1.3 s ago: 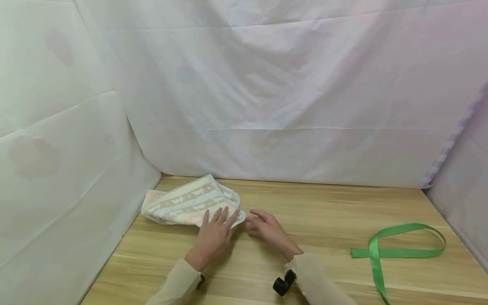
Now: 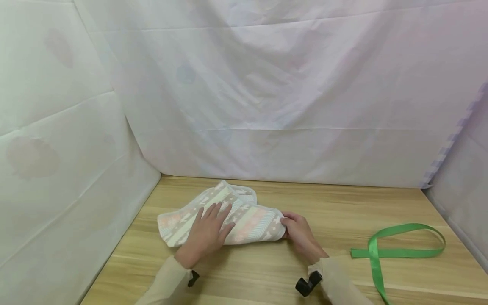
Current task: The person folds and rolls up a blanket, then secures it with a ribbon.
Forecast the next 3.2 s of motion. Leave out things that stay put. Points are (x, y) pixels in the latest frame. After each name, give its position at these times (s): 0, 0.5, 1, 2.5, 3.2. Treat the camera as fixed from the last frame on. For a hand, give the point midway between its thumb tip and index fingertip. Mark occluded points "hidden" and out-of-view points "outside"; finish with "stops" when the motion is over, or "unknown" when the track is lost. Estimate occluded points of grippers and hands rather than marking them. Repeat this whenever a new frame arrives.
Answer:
pastel striped blanket: (225, 217) (244, 222) (255, 223) stops
left hand: (232, 216) (215, 211) (207, 220) (199, 209) (201, 209)
right hand: (281, 219) (306, 218) (318, 217) (318, 209) (319, 218)

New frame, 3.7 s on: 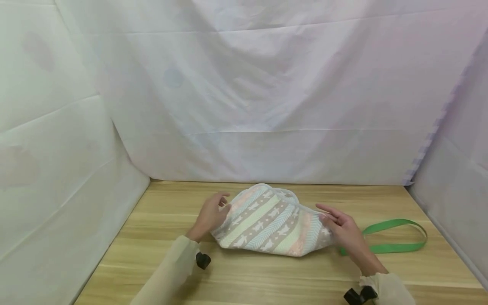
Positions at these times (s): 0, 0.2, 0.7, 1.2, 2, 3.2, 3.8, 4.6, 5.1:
pastel striped blanket: (268, 222) (263, 222) (258, 220) (255, 229) (249, 234) (244, 231) (243, 230) (241, 235) (239, 235)
left hand: (231, 202) (246, 205) (258, 201) (241, 202) (216, 211) (204, 216) (192, 214) (191, 218) (191, 218)
right hand: (321, 211) (303, 215) (265, 243) (268, 232) (273, 199) (281, 194) (291, 199) (293, 227) (323, 198)

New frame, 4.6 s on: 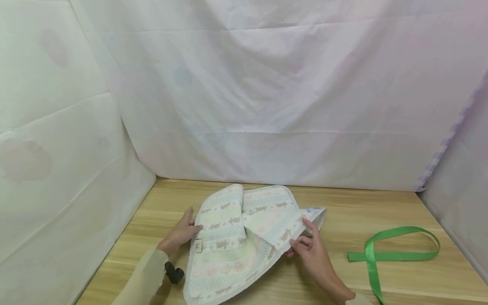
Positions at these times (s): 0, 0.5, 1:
right hand: (299, 231) (330, 201) (324, 198)

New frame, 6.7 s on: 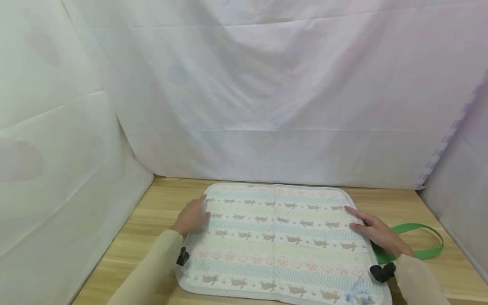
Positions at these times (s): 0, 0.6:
left hand: (206, 205) (274, 225)

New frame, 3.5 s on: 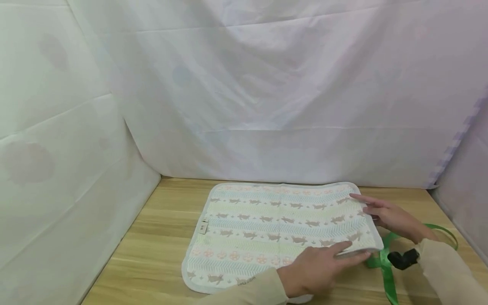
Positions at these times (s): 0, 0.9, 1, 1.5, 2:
pastel striped blanket: (284, 237) (269, 235) (268, 235) (258, 237) (252, 236)
left hand: (355, 269) (295, 231) (290, 228) (268, 226) (243, 227)
right hand: (358, 203) (339, 180) (336, 178) (313, 171) (281, 167)

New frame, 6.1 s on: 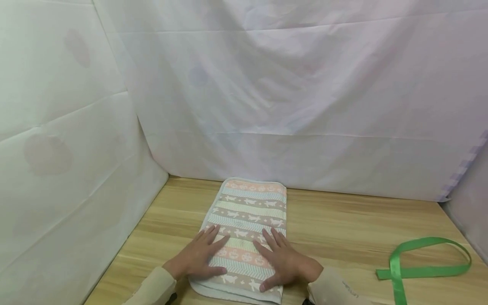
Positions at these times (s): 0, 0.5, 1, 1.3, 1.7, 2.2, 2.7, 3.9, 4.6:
left hand: (227, 254) (227, 257) (221, 258) (220, 258) (212, 220) (210, 211) (207, 213) (212, 278) (210, 291)
right hand: (257, 266) (257, 267) (256, 266) (257, 260) (267, 220) (266, 207) (261, 212) (261, 283) (260, 293)

